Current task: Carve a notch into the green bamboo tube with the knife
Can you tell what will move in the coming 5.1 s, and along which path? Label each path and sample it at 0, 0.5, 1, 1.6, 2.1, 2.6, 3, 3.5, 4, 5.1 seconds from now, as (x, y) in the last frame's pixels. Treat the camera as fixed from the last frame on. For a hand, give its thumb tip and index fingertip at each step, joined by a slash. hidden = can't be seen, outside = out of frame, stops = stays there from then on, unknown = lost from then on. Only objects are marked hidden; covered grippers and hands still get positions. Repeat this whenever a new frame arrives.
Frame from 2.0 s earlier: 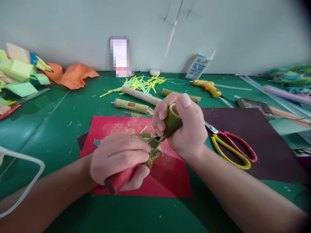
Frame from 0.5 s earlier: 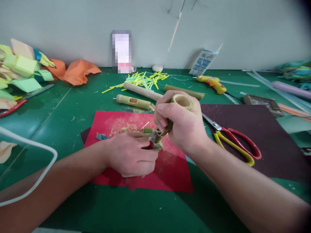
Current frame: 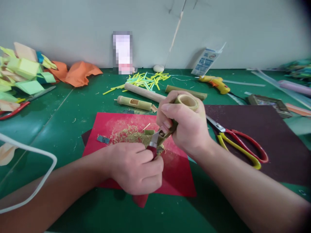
green bamboo tube with notch: (173, 122) (172, 123) (175, 122) (178, 122) (179, 124) (178, 123) (177, 123) (178, 123) (178, 123) (180, 124)
red-handled carving knife: (149, 162) (145, 165) (133, 130) (139, 137) (140, 139) (138, 143) (139, 144) (142, 144) (133, 143) (143, 150)
left hand: (156, 172)/(152, 169) (154, 171)/(154, 169) (134, 119)/(139, 123) (136, 144)/(148, 132) (138, 146)/(153, 135) (139, 150)/(151, 141) (142, 153)/(150, 141) (144, 153)/(154, 141) (136, 147)/(144, 139) (146, 156)/(153, 144)
right hand: (162, 108)/(172, 116) (160, 109)/(170, 117) (161, 107)/(173, 116) (160, 109)/(171, 119) (160, 113)/(170, 122) (158, 112)/(173, 123) (158, 109)/(171, 117) (159, 111)/(175, 122) (158, 111)/(174, 122) (158, 104)/(174, 117)

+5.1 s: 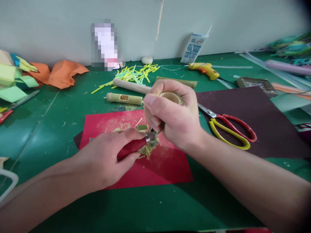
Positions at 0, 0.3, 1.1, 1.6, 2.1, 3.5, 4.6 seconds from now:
green bamboo tube with notch: (164, 115) (162, 114) (159, 115) (159, 114) (159, 114) (159, 121) (161, 118)
red-handled carving knife: (135, 146) (127, 143) (133, 146) (127, 147) (131, 147) (131, 146) (140, 145)
left hand: (139, 151)/(145, 138) (132, 151)/(141, 138) (136, 152)/(143, 140) (127, 152)/(136, 136) (131, 154)/(142, 139) (134, 152)/(142, 137) (145, 152)/(148, 137)
right hand: (140, 96)/(157, 108) (138, 104)/(155, 114) (137, 99)/(154, 111) (140, 104)/(154, 112) (141, 102)/(155, 113) (140, 100)/(159, 111) (150, 84)/(165, 100)

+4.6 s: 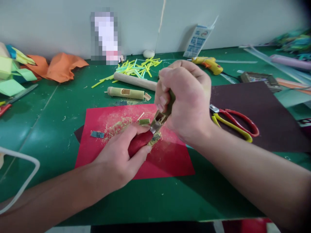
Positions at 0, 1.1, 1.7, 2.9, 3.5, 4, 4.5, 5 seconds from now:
green bamboo tube with notch: (166, 109) (167, 107) (169, 107) (173, 99) (175, 100) (176, 101) (162, 111) (159, 119)
red-handled carving knife: (143, 138) (135, 137) (139, 138) (141, 125) (135, 128) (137, 129) (127, 112) (127, 115)
left hand: (148, 145)/(151, 130) (140, 143)/(148, 130) (144, 144)/(150, 133) (150, 126)/(151, 117) (143, 130)/(148, 122) (144, 134)/(150, 124) (128, 118)/(135, 104) (126, 118)/(129, 108)
right hand: (156, 72)/(171, 90) (145, 89)/(165, 100) (150, 83)/(164, 94) (177, 47)/(186, 69) (172, 50)/(183, 73) (165, 62)/(182, 85) (163, 75)/(168, 78) (156, 83)/(157, 88)

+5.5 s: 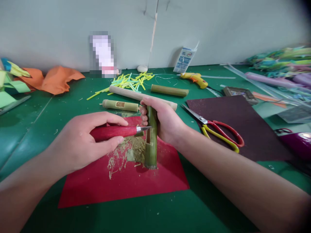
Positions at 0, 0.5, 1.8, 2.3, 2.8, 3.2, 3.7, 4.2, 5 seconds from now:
green bamboo tube with notch: (152, 136) (154, 136) (157, 121) (153, 120) (150, 122) (148, 122) (152, 120) (161, 108) (153, 135)
red-handled carving knife: (120, 132) (120, 132) (122, 143) (120, 154) (115, 160) (123, 177) (141, 165) (123, 169) (120, 162)
left hand: (119, 136)/(123, 125) (119, 137)/(126, 127) (126, 145)/(134, 137) (126, 155)/(128, 143) (131, 155)/(128, 146) (142, 160)/(142, 156) (162, 192)/(168, 180) (132, 160)/(134, 155) (133, 164)/(138, 160)
right hand: (143, 98)/(144, 106) (143, 98)/(144, 105) (157, 88)/(163, 91) (150, 85)/(154, 92) (142, 89)/(146, 94) (139, 87)/(144, 94) (147, 86)/(150, 92) (181, 76)/(180, 81) (159, 141)/(158, 135)

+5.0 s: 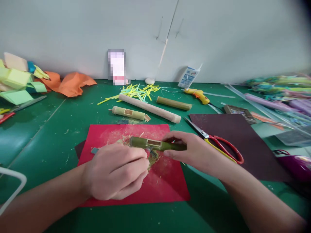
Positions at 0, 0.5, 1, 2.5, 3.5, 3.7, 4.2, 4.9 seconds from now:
green bamboo tube with notch: (158, 144) (149, 153) (150, 147) (149, 149) (147, 147) (148, 147) (148, 148) (148, 144)
red-handled carving knife: (130, 166) (129, 181) (131, 190) (129, 152) (122, 139) (122, 137) stops
left hand: (142, 169)/(147, 165) (143, 170)/(144, 169) (144, 183)/(147, 184) (139, 146)/(145, 150) (114, 127)/(120, 132) (116, 125)/(121, 131) (117, 123)/(122, 130) (119, 124)/(123, 131)
right hand: (164, 150)/(163, 145) (157, 160)/(156, 156) (156, 155)/(157, 152) (153, 155)/(152, 151) (152, 154)/(154, 151) (153, 155)/(153, 151) (153, 155)/(155, 153) (154, 153)/(154, 151)

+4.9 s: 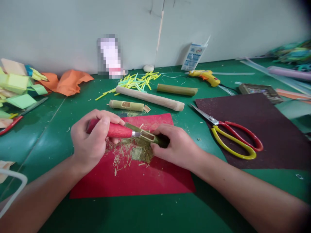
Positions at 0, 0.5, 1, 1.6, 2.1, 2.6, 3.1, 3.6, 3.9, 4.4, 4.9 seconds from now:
green bamboo tube with notch: (148, 136) (148, 139) (149, 138) (154, 131) (156, 130) (152, 129) (150, 134) (150, 133) (152, 132) (153, 127) (155, 124)
red-handled carving knife: (117, 130) (118, 138) (121, 129) (123, 122) (121, 121) (118, 132) (120, 142) (123, 134) (123, 128) (127, 126) (127, 125)
left hand: (110, 117)/(116, 124) (121, 131)/(129, 134) (114, 113)/(121, 122) (110, 109)/(120, 116) (112, 109)/(116, 115) (120, 128)/(124, 128) (130, 137)/(135, 137) (124, 127)/(128, 130) (119, 117)/(119, 125) (119, 113)/(120, 121) (124, 118)/(123, 121)
right hand: (155, 144)/(155, 142) (154, 146)/(156, 142) (155, 144)/(157, 142) (157, 136)/(158, 139) (156, 134)/(159, 135) (160, 137)/(160, 131) (159, 140)/(157, 137) (157, 143)/(158, 139) (156, 140)/(158, 136) (155, 137)/(159, 133) (158, 130)/(155, 125)

